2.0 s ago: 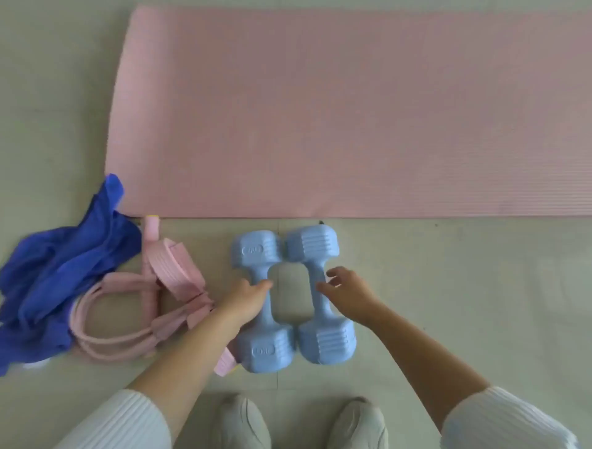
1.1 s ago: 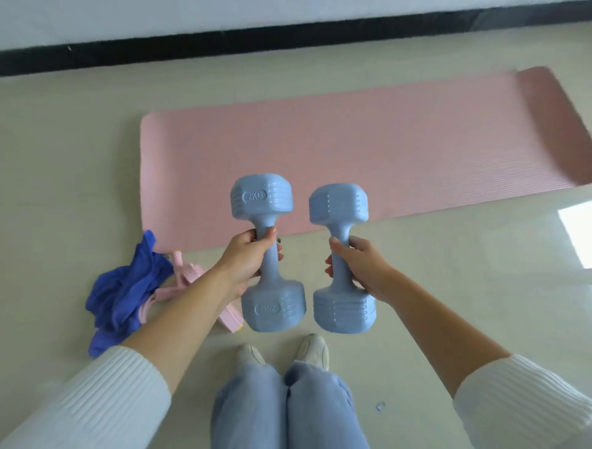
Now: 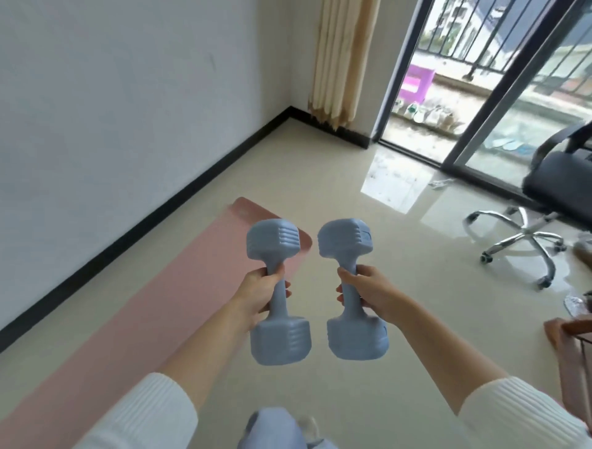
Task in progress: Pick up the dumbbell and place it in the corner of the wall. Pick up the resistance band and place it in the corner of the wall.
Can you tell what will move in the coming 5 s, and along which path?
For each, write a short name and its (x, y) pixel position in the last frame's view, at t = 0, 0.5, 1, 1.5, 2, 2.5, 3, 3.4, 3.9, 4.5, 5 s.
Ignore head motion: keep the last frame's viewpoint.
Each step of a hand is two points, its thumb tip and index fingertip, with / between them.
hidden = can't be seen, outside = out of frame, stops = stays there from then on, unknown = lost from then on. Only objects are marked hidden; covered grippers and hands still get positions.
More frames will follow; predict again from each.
light blue dumbbell: (277, 292) (324, 133) (357, 85) (354, 81) (344, 134) (338, 146) (338, 148) (339, 146) (342, 139) (342, 139) hidden
light blue dumbbell: (352, 289) (367, 140) (390, 83) (378, 81) (359, 135) (352, 150) (351, 150) (351, 149) (356, 146) (356, 146) hidden
left hand: (286, 264)/(288, 277) (332, 118)/(331, 128) (363, 74)/(362, 82) (358, 74)/(358, 78) (348, 129)/(348, 131) (342, 142)/(341, 143) (343, 144)/(342, 146) (341, 143)/(338, 144) (344, 100)/(341, 101) (350, 77)/(342, 80) (335, 156)/(319, 160)
right hand: (337, 271)/(339, 279) (360, 129)/(359, 137) (382, 77)/(383, 83) (375, 78)/(374, 82) (357, 133)/(357, 135) (350, 148)/(350, 149) (349, 148)/(349, 149) (349, 147)/(351, 150) (355, 104)/(356, 106) (358, 80)/(352, 80) (334, 148)/(316, 147)

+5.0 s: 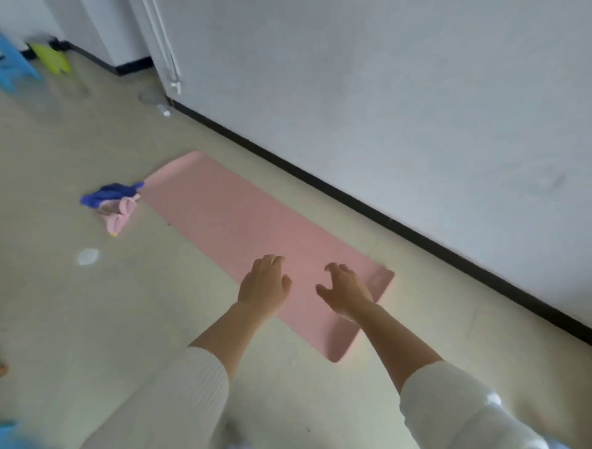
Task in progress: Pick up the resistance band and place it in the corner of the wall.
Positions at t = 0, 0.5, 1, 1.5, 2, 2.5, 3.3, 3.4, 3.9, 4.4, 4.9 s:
pink pedal resistance band: (117, 214) (117, 214) (117, 214) (117, 214) (117, 214) (119, 213) (66, 137) (63, 124) (94, 114) (187, 172) (362, 239)
left hand: (284, 270)/(282, 253) (105, 190)/(105, 181) (48, 144)/(43, 141) (44, 158)/(45, 158) (105, 201)/(103, 200) (125, 208)/(119, 210) (56, 138)/(59, 141) (49, 127)/(52, 130) (72, 110)/(81, 114) (157, 170)/(165, 167) (325, 231)/(339, 229)
right hand: (316, 282)/(326, 265) (135, 194)/(145, 181) (79, 139)/(86, 134) (79, 153)/(86, 151) (125, 190)/(127, 188) (137, 199)/(134, 198) (92, 128)/(93, 127) (91, 119)/(90, 116) (118, 120)/(122, 115) (188, 201)/(190, 198) (367, 305)/(371, 298)

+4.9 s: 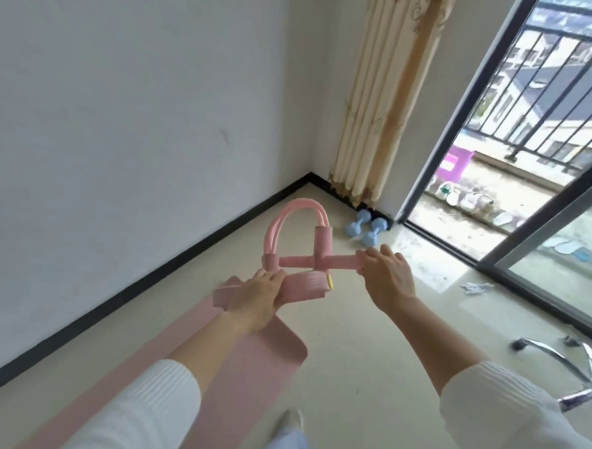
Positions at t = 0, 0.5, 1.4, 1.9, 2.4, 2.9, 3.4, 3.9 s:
pink pedal resistance band: (294, 262) (343, 184) (331, 169) (329, 203) (330, 211) stops
left hand: (287, 294)/(286, 279) (337, 194)/(338, 188) (325, 168)/(328, 165) (321, 201)/(326, 198) (326, 212)/(333, 210) (325, 212)/(331, 206) (322, 163)/(321, 162) (321, 163)/(313, 161)
right hand: (367, 271)/(362, 267) (389, 187)/(386, 184) (357, 172)/(357, 174) (344, 209)/(345, 209) (345, 217)/(344, 219) (340, 213)/(341, 212) (335, 166)/(334, 169) (333, 161)/(329, 162)

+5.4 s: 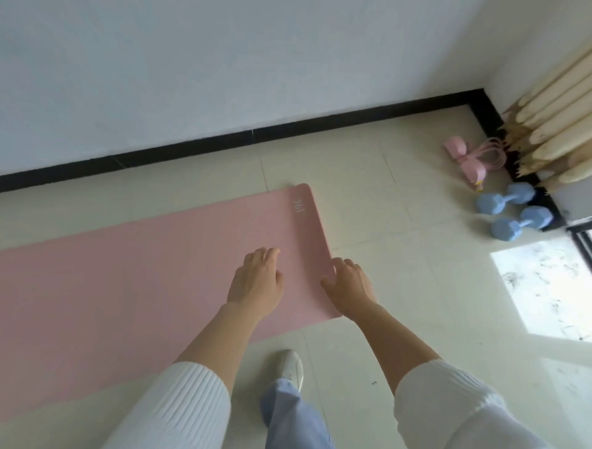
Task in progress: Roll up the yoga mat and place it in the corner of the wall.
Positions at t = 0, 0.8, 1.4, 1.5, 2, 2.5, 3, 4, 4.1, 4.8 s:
pink yoga mat: (148, 296) (148, 296) (248, 264) (248, 263) (250, 262) (253, 269) (241, 274) (189, 294) (184, 296) (145, 310)
left hand: (275, 268)/(275, 245) (263, 270)/(265, 256) (273, 271)/(277, 256) (274, 271)/(279, 253) (287, 259)/(290, 244) (287, 246)/(280, 238) (263, 255)/(268, 239) (217, 277)/(220, 274) (213, 287)/(211, 275) (168, 300)/(163, 277)
right hand: (326, 276)/(333, 264) (297, 272)/(308, 261) (324, 255)/(319, 259) (315, 253)/(314, 252) (297, 262)/(310, 257) (286, 278)/(291, 262) (272, 273)/(278, 261) (222, 260)/(219, 261) (217, 260)/(218, 257) (184, 270)/(185, 270)

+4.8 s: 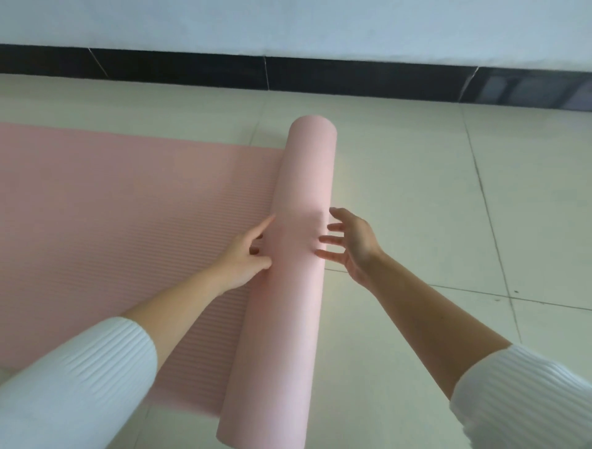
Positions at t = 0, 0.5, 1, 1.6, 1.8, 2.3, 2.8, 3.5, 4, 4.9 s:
pink yoga mat: (222, 264) (176, 262) (128, 249) (96, 244) (95, 245) (131, 252) (227, 276) (222, 275) (169, 271) (87, 266)
left hand: (267, 265)/(278, 216) (221, 251)/(226, 223) (158, 239)/(169, 234) (95, 226)/(112, 226) (103, 233)/(114, 218) (163, 261)/(167, 221) (287, 284)/(282, 236) (233, 266)/(247, 241) (177, 263)/(186, 225) (81, 235)/(84, 239)
right hand: (327, 214)/(322, 220) (253, 202)/(257, 202) (184, 204)/(190, 193) (147, 218)/(192, 210) (147, 219)/(159, 226) (195, 240)/(199, 241) (310, 252)/(314, 254) (277, 221)/(278, 224) (222, 205)/(231, 232) (121, 211)/(132, 203)

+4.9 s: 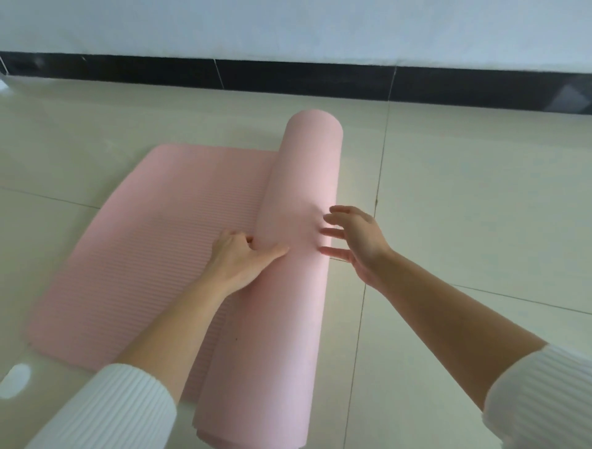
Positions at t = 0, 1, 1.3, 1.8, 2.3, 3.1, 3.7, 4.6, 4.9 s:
pink yoga mat: (250, 273) (334, 303) (406, 314) (384, 304) (322, 287) (240, 263) (231, 245) (498, 7) hidden
left hand: (290, 244)/(267, 247) (368, 279)/(349, 241) (460, 304)/(425, 257) (380, 273)/(375, 277) (322, 255)/(315, 259) (222, 228)/(219, 210) (185, 224)/(185, 159) outside unknown
right hand: (327, 220)/(325, 212) (397, 252)/(393, 257) (484, 271)/(476, 275) (432, 231)/(422, 246) (359, 213)/(351, 224) (276, 224)/(293, 231) (277, 170)/(276, 194) outside unknown

